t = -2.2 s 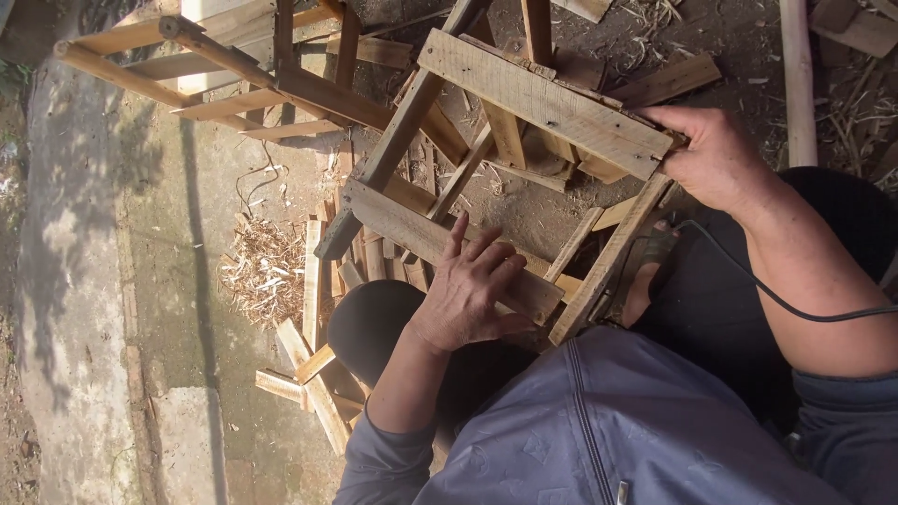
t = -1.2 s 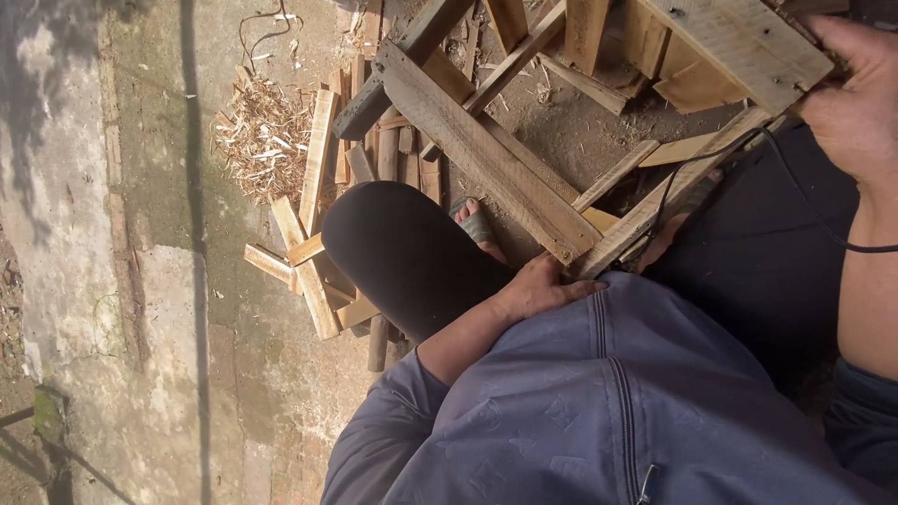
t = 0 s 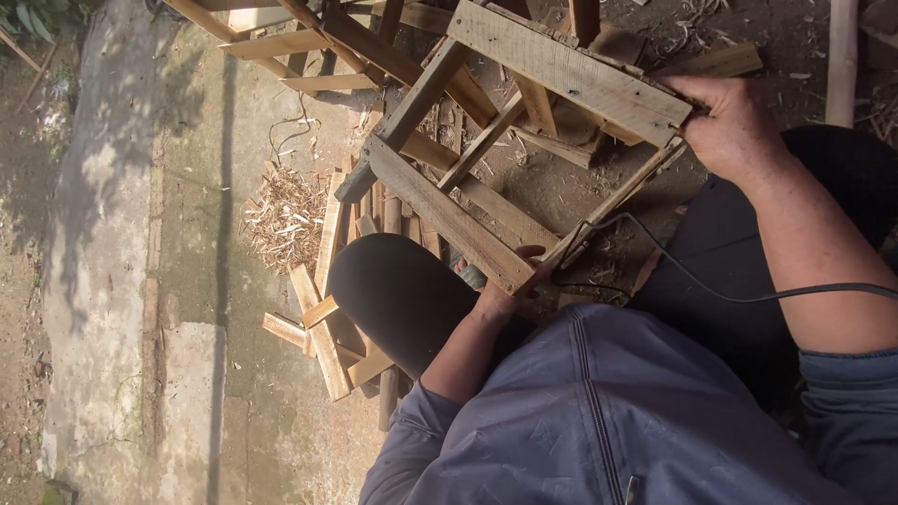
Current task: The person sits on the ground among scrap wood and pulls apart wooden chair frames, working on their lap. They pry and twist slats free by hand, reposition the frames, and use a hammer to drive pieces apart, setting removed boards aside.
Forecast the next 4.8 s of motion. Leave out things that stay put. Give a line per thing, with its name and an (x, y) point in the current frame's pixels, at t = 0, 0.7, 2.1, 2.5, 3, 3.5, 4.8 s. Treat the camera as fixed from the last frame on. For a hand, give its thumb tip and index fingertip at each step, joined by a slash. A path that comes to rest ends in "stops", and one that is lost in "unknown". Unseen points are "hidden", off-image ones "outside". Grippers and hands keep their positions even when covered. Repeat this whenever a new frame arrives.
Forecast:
partly dismantled wooden chair frame: (512, 147) (507, 158) (527, 162) (537, 165) (522, 150) (490, 123) (471, 116)
left hand: (547, 267)/(545, 250) (539, 280)/(530, 262) (472, 275)/(516, 257) (518, 282)/(528, 286) (487, 252)/(493, 257) (428, 207)/(438, 211) (400, 196)/(417, 196)
right hand: (667, 120)/(651, 80) (662, 141)/(648, 108) (672, 136)/(660, 116) (694, 146)/(670, 120) (668, 122)/(660, 95) (611, 84)/(609, 65) (606, 102)/(613, 102)

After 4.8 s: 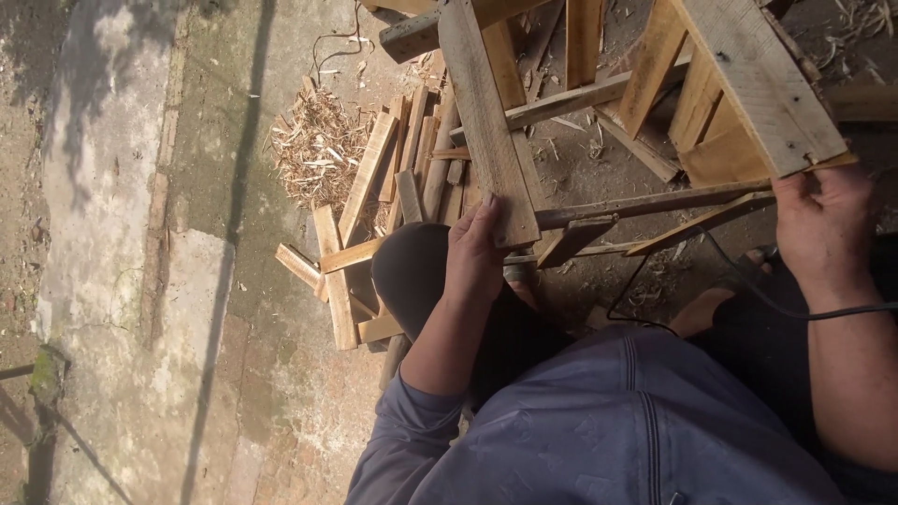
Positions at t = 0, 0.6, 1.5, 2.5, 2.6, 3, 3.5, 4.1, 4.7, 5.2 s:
partly dismantled wooden chair frame: (603, 119) (599, 110) (599, 106) (596, 105) (593, 102) (581, 96) (586, 110) (585, 123) (625, 95) (637, 111)
left hand: (492, 197)/(511, 201) (486, 192)/(506, 186) (475, 177)/(501, 176) (471, 196)/(487, 181) (471, 195)/(485, 180) (463, 191)/(478, 179) (513, 205)/(467, 159) (659, 167)/(774, 109) (733, 57)/(855, 33) (749, 101)/(825, 70)
right hand: (776, 148)/(783, 148) (774, 168)/(790, 155) (748, 179)/(773, 145) (720, 170)/(752, 152) (714, 178)/(750, 150) (696, 196)/(758, 146) (698, 210)/(735, 171) (707, 212)/(738, 175) (713, 219)/(750, 180) (741, 204)/(812, 171)

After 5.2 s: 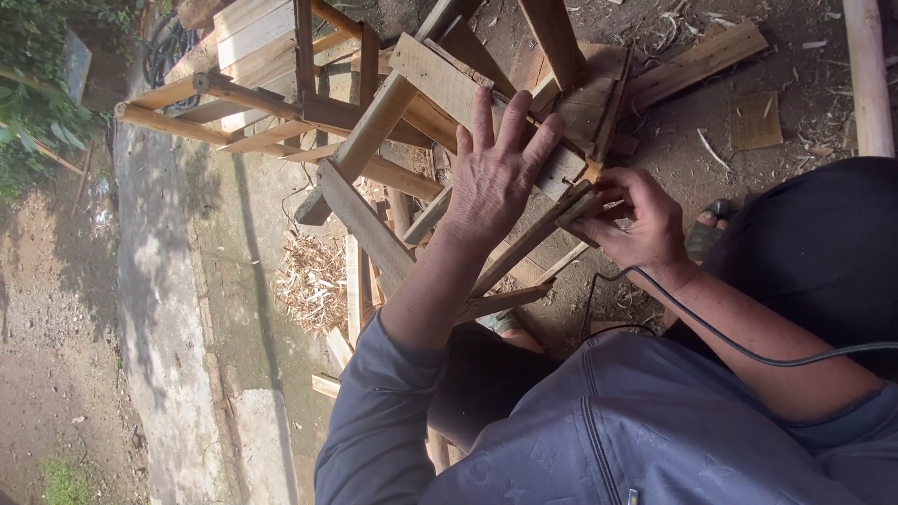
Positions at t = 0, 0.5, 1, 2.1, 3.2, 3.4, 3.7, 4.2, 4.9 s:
partly dismantled wooden chair frame: (449, 196) (453, 208) (471, 185) (491, 182) (489, 187) (481, 197) (461, 190) (434, 192) (413, 199)
left hand: (528, 151)/(555, 114) (520, 162)/(548, 115) (511, 111)/(556, 44) (502, 129)/(541, 75) (510, 110)/(548, 66) (491, 114)/(518, 71) (465, 116)/(493, 71) (430, 119)/(451, 74) (410, 137)/(425, 94)
right hand: (568, 223)/(600, 179) (580, 196)/(595, 143) (591, 137)/(607, 77) (597, 145)/(617, 74) (590, 111)/(595, 60) (558, 115)/(559, 68) (531, 114)/(529, 70) (491, 113)/(485, 72) (462, 129)/(454, 92)

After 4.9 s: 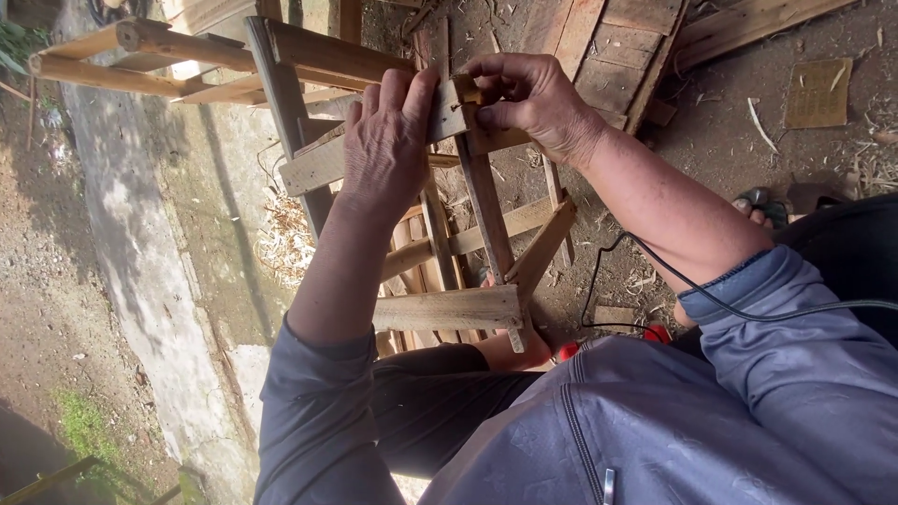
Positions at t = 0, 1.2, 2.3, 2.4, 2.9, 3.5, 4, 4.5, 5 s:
partly dismantled wooden chair frame: (414, 210) (388, 241) (383, 262) (384, 260) (384, 258) (390, 256) (390, 241) (394, 254) (389, 278)
low wooden plank stool: (610, 49) (610, 49) (590, 62) (582, 59) (592, 60) (592, 51) (596, 46) (595, 67) (581, 100)
left hand: (408, 127)/(429, 74) (391, 154)/(400, 109) (398, 160)/(402, 131) (398, 165)/(402, 135) (394, 171)/(398, 137) (393, 165)/(400, 134) (397, 163)/(407, 124) (410, 166)/(413, 131) (403, 174)/(409, 152)
right hand: (477, 121)/(468, 71) (456, 154)/(438, 104) (607, 151)/(608, 145) (609, 153)/(608, 142) (612, 152)/(624, 127) (598, 136)/(591, 147) (575, 110)/(564, 128) (597, 132)/(592, 146) (587, 218)/(594, 223)

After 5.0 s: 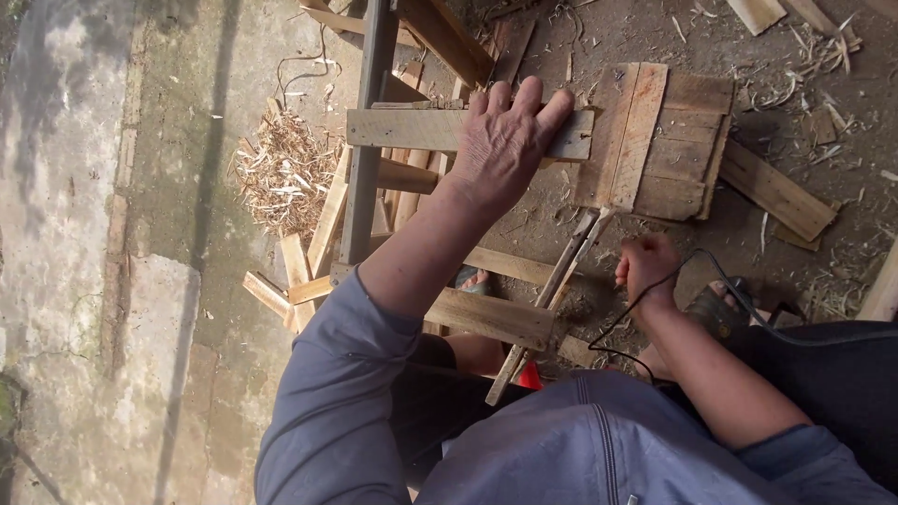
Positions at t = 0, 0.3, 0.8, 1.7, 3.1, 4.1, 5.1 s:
partly dismantled wooden chair frame: (463, 217) (461, 217) (454, 208) (437, 211) (463, 199) (459, 184) (480, 193)
left hand: (526, 122)/(558, 99) (533, 123)/(563, 92) (535, 114)/(562, 95) (502, 132)/(517, 108) (509, 141)/(536, 116) (531, 135)/(551, 118) (517, 171)/(546, 114)
right hand: (626, 244)/(632, 250) (560, 272)/(553, 247) (556, 260)/(554, 239) (527, 235)/(535, 212) (535, 230)/(544, 217) (583, 223)/(579, 212) (590, 188)/(572, 155)

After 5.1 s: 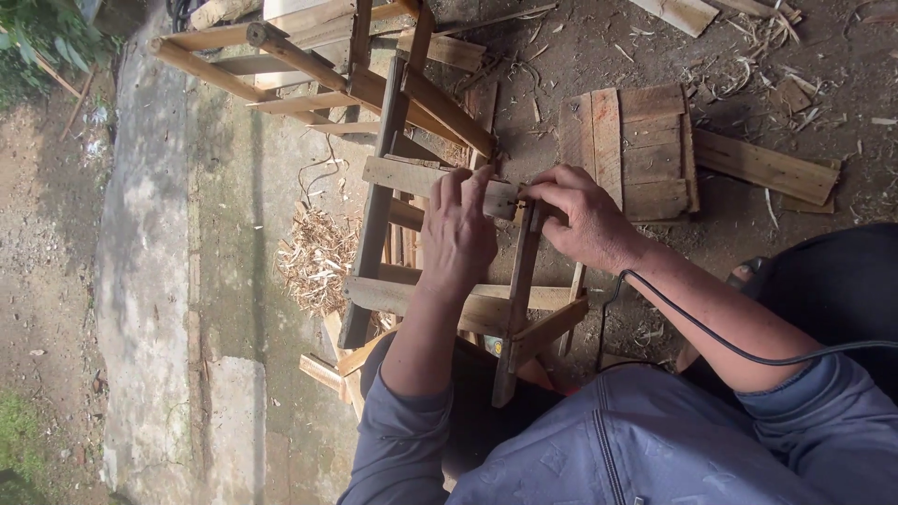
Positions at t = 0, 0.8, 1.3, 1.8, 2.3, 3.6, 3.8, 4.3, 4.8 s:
partly dismantled wooden chair frame: (456, 245) (509, 247) (524, 238) (463, 251) (440, 259) (421, 242) stops
claw hammer: hidden (879, 341) (790, 327) (813, 268) (844, 191) (607, 142) (542, 128) (435, 147) (440, 147)
left hand: (483, 220)/(490, 171) (526, 237)/(524, 192) (535, 234)/(515, 224) (545, 254)/(527, 248) (544, 248)/(538, 247) (525, 244)/(532, 237) (526, 255)/(535, 250) (527, 250)/(533, 240) (528, 250)/(532, 238)
right hand: (548, 219)/(525, 196) (872, 248)/(869, 213) (785, 373)/(807, 344) unknown

